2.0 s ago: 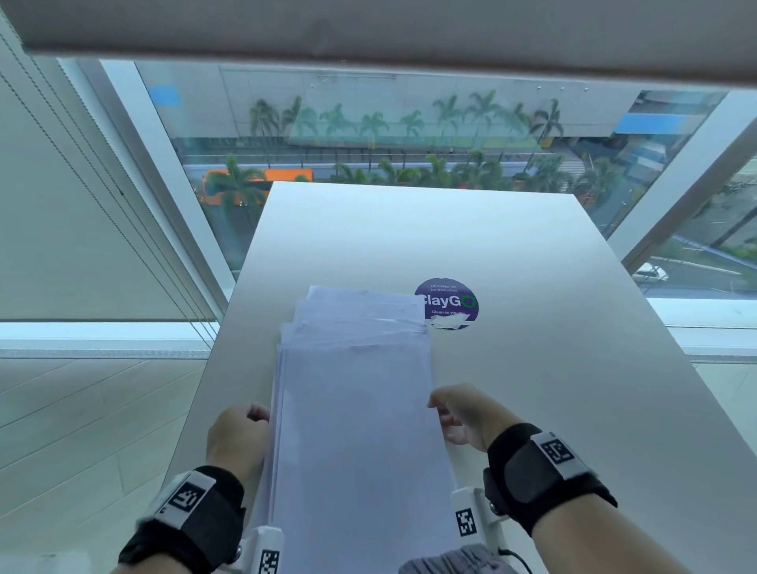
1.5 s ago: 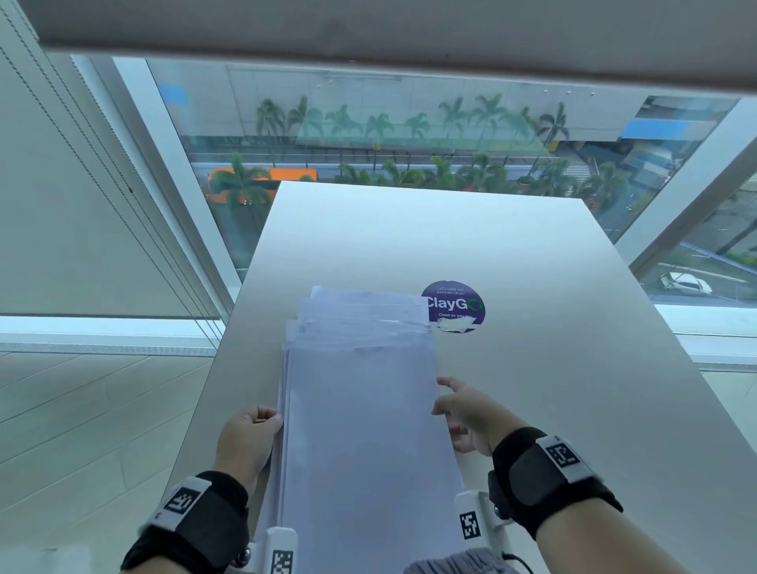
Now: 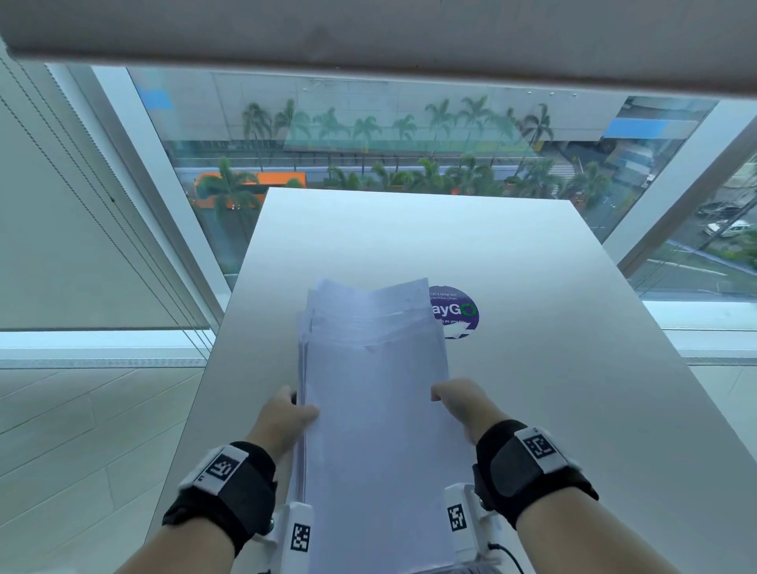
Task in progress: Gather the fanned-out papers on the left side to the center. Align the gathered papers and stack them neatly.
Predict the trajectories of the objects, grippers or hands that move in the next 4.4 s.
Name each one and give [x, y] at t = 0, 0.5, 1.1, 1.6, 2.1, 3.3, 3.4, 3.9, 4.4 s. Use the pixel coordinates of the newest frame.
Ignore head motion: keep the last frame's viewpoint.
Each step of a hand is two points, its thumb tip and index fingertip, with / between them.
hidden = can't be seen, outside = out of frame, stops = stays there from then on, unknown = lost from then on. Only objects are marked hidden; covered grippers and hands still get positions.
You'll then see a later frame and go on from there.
stack of white papers: [376, 417] [386, 347] [411, 313] [417, 310] [424, 318] [426, 326] [424, 330] [425, 334] [424, 341]
left hand: [316, 408]/[306, 410] [317, 363]/[323, 345] [333, 333]/[334, 321] [334, 324]/[336, 305] [344, 315]/[339, 302] [353, 330]/[351, 310] [353, 330]/[346, 305] [360, 332]/[356, 312] [360, 344]/[358, 318]
right hand: [434, 397]/[437, 397] [452, 362]/[440, 344] [478, 340]/[476, 325] [495, 327]/[493, 310] [504, 317]/[508, 308] [498, 335]/[497, 332] [496, 328]/[501, 321] [484, 334]/[490, 326] [523, 327]/[534, 279]

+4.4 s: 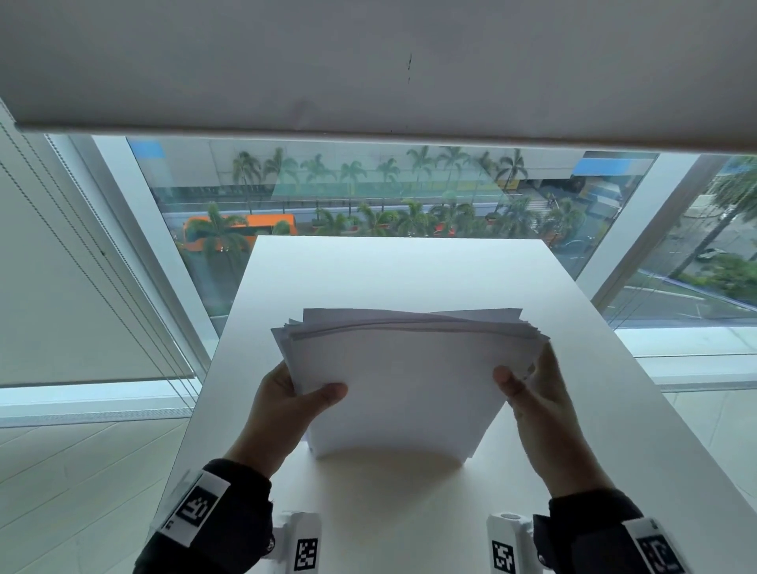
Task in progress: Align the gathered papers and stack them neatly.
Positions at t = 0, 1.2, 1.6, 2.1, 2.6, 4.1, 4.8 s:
stack of white papers: [405, 386] [403, 388] [400, 389] [396, 389] [390, 390] [375, 388] [400, 390]
left hand: [343, 391]/[341, 365] [341, 393]/[344, 377] [341, 394]/[341, 374] [343, 395]/[341, 377] [344, 395]/[342, 376] [341, 395]/[343, 375] [333, 375]/[331, 353]
right hand: [494, 369]/[503, 323] [504, 369]/[537, 274] [479, 383]/[485, 295] [449, 376]/[456, 283] [403, 370]/[416, 263] [375, 350]/[389, 248] [465, 388]/[462, 374]

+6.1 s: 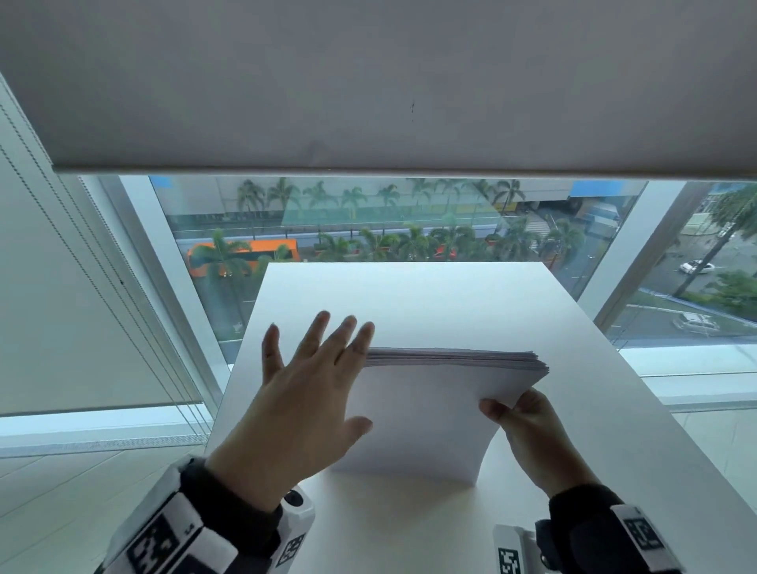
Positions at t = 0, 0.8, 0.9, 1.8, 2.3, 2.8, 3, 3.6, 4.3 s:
stack of white papers: [412, 413] [424, 408] [418, 389] [402, 396] [392, 377] [402, 380] [403, 398] [405, 408] [402, 417]
left hand: [370, 428]/[356, 339] [415, 346]/[421, 355] [406, 335]/[407, 337] [317, 379]/[325, 376] [321, 393]/[323, 378] [314, 412]/[320, 388] [323, 422]/[325, 401] [327, 410]/[327, 388] [337, 412]/[329, 385]
right hand: [478, 405]/[470, 386] [491, 379]/[501, 360] [495, 393]/[507, 383] [484, 382]/[475, 376] [490, 425]/[475, 405] [489, 429]/[478, 403] [483, 428]/[478, 405] [488, 402]/[486, 382] [479, 409]/[485, 379]

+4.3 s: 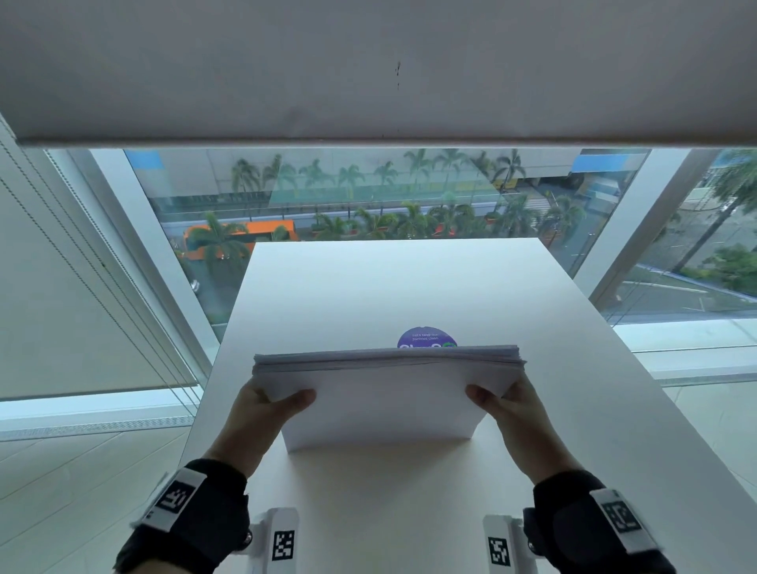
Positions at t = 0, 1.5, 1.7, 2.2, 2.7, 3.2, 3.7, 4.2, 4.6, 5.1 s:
stack of white papers: [386, 398] [391, 373] [394, 378] [395, 385] [395, 390] [396, 385] [391, 392] [392, 390] [399, 352] [397, 380]
left hand: [318, 394]/[310, 367] [330, 405]/[332, 381] [325, 388]/[329, 380] [310, 353]/[318, 351] [311, 355]/[311, 342] [324, 386]/[322, 376] [321, 395]/[317, 361] [322, 401]/[321, 387] [319, 383]/[320, 375] [332, 396]/[313, 357]
right hand: [465, 388]/[472, 358] [466, 383]/[466, 359] [490, 372]/[470, 355] [497, 352]/[490, 360] [475, 375]/[480, 350] [462, 384]/[465, 373] [471, 381]/[474, 354] [466, 386]/[466, 372] [482, 373]/[479, 366] [470, 384]/[475, 360]

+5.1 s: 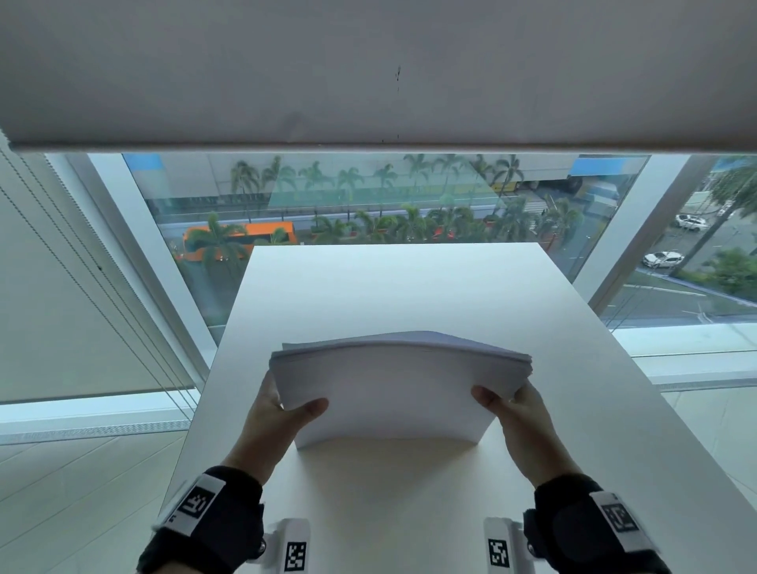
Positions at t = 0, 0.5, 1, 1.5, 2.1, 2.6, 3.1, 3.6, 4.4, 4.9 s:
stack of white papers: [396, 388] [398, 381] [392, 378] [398, 380] [399, 403] [405, 403] [402, 405] [397, 409] stops
left hand: [330, 405]/[311, 364] [326, 405]/[327, 392] [334, 406]/[330, 408] [335, 404]/[327, 394] [325, 399]/[320, 385] [327, 392]/[324, 378] [325, 396]/[326, 379] [328, 398]/[323, 384] [318, 404]/[324, 392] [320, 404]/[322, 392]
right hand: [470, 393]/[475, 368] [467, 412]/[459, 404] [458, 402]/[456, 396] [470, 397]/[465, 381] [501, 373]/[503, 352] [340, 426]/[328, 345] [335, 409]/[331, 325] [448, 403]/[462, 317] [501, 387]/[511, 307] [453, 433]/[479, 331]

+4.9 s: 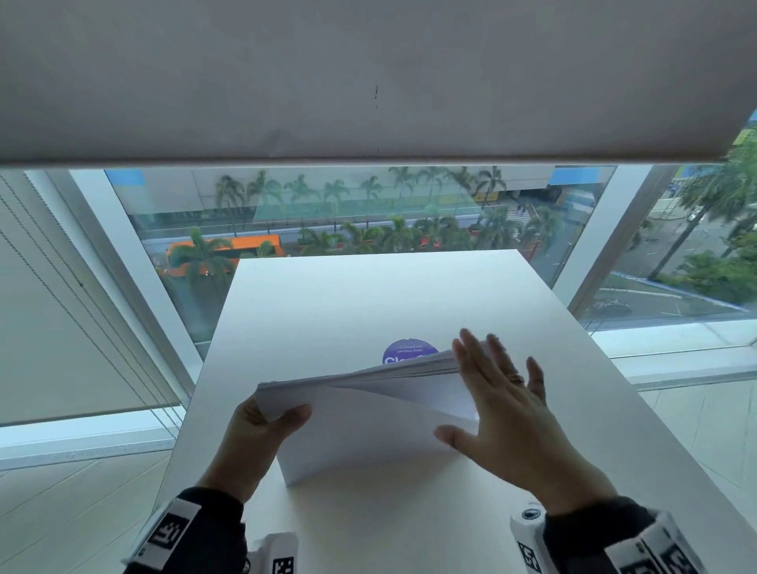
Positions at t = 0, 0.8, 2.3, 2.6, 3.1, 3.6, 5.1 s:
left hand: [306, 410]/[309, 399] [312, 404]/[307, 391] [335, 418]/[341, 347] [318, 398]/[279, 345] [313, 414]/[295, 382] [315, 416]/[314, 408] [316, 427]/[309, 414]
right hand: [435, 431]/[458, 333] [468, 399]/[461, 388] [473, 431]/[464, 407] [487, 435]/[469, 410] [493, 433]/[472, 402] [473, 416]/[476, 411] [469, 420]/[469, 418]

